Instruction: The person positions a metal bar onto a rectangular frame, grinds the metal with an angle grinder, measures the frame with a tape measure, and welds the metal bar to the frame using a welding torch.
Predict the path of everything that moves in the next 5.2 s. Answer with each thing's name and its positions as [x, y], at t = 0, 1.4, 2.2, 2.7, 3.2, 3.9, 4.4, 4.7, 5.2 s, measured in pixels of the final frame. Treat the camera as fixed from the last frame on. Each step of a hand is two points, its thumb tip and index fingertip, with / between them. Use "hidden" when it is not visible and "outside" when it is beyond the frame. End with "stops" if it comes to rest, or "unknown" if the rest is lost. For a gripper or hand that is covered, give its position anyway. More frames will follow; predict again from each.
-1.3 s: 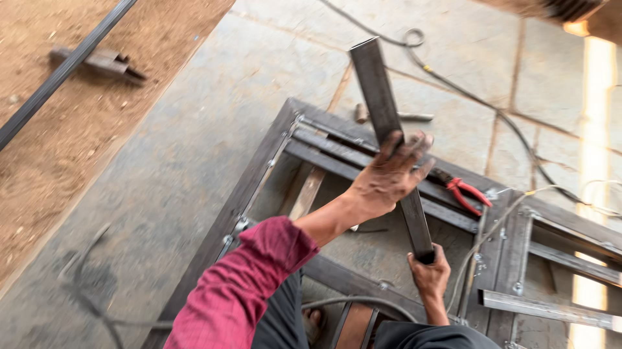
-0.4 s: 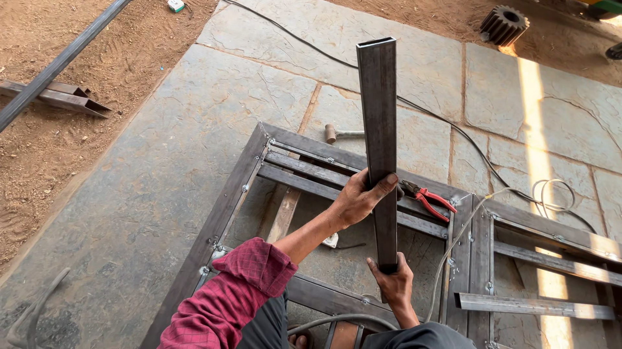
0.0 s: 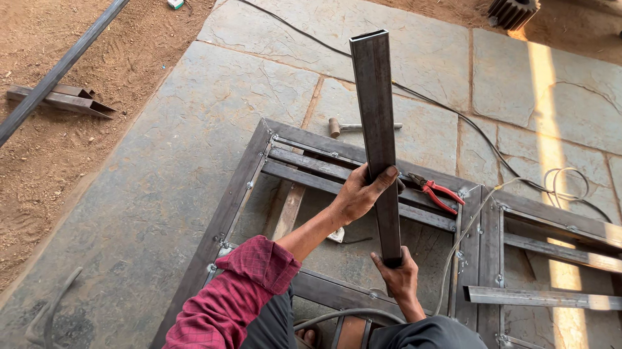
long rectangular steel tube: [382, 160] [413, 181] [422, 191] [369, 237] [395, 254] [426, 268] [416, 276] [423, 288] [435, 295]
grey cable with yellow tape: [454, 250] [454, 250] [454, 250] [454, 250] [549, 312] [424, 252] [423, 259] stops
left hand: [394, 173]/[392, 183] [418, 198]/[406, 204] [422, 197]/[403, 192] [396, 263]/[367, 245] [408, 277]/[377, 261] [434, 298]/[403, 276] [437, 330]/[402, 305] [440, 332]/[408, 310] outside
right hand: [373, 255]/[391, 259] [351, 275]/[355, 262] [402, 295]/[409, 291] [479, 346]/outside [468, 338]/outside outside/[344, 316] outside outside outside

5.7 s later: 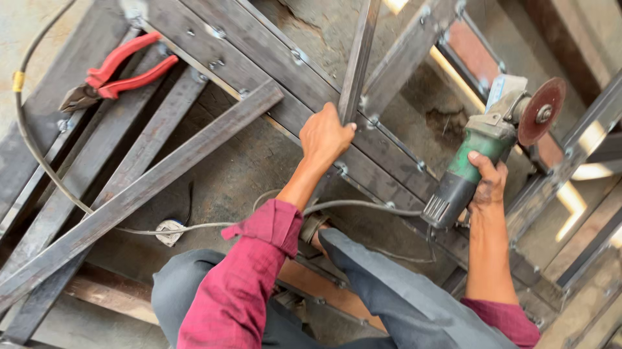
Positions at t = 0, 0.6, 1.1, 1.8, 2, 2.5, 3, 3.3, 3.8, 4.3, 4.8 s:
long rectangular steel tube: [139, 194] [139, 194] [139, 194] [139, 194] [139, 194] [139, 194] [178, 232] [184, 225] [194, 213] stops
green angle grinder: [483, 153] [486, 154] [498, 166] [493, 163] [498, 149] [491, 96] [406, 131] [385, 139] [372, 139] stops
shiny steel tube: [362, 48] [401, 61] [496, 28] stops
left hand: [355, 125]/[331, 121] [412, 131]/[383, 98] [445, 176]/[424, 156] [450, 238]/[434, 182] [450, 220]/[439, 171] [394, 188]/[409, 146] [256, 167]/[240, 156] [251, 162]/[245, 155] [255, 162]/[247, 153] stops
right hand: [475, 153]/[473, 141] [473, 165]/[473, 155] [493, 174]/[497, 163] [508, 139]/[474, 129] [511, 123]/[476, 115] [495, 73]/[477, 64] [411, 125]/[414, 93] [390, 133]/[394, 97] [383, 131]/[388, 91] [382, 129]/[386, 91] [386, 129]/[392, 90]

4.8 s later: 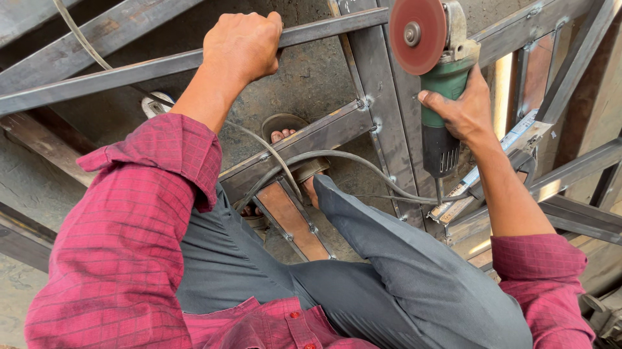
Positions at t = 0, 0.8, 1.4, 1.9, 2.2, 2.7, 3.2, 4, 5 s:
long rectangular steel tube: [183, 61] [186, 59] [186, 57] [168, 62] [140, 64] [130, 56] [150, 51] [154, 43] [143, 42]
green angle grinder: [443, 85] [448, 85] [445, 87] [442, 87] [440, 82] [444, 68] stops
left hand: [269, 52]/[264, 36] [271, 48]/[267, 31] [271, 51]/[270, 29] [271, 52]/[268, 33] [270, 47]/[266, 30] [268, 35]/[265, 17] [272, 32]/[268, 12] stops
right hand: [425, 96]/[449, 60] [426, 94]/[454, 56] [424, 97]/[453, 60] [424, 95]/[450, 57] [420, 88]/[448, 51] [423, 80]/[451, 43] [423, 82]/[457, 36] [428, 81]/[457, 46] [424, 81]/[458, 44]

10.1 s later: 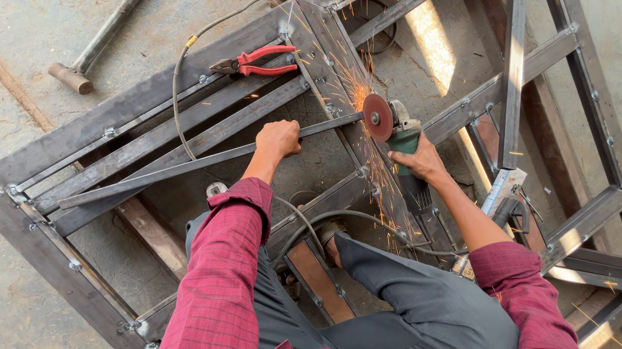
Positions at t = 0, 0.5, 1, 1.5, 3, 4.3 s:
right hand: [392, 155]/[408, 131] [393, 156]/[408, 133] [400, 163]/[412, 140] [394, 164]/[410, 144] [390, 156]/[408, 130] [388, 152]/[405, 128]

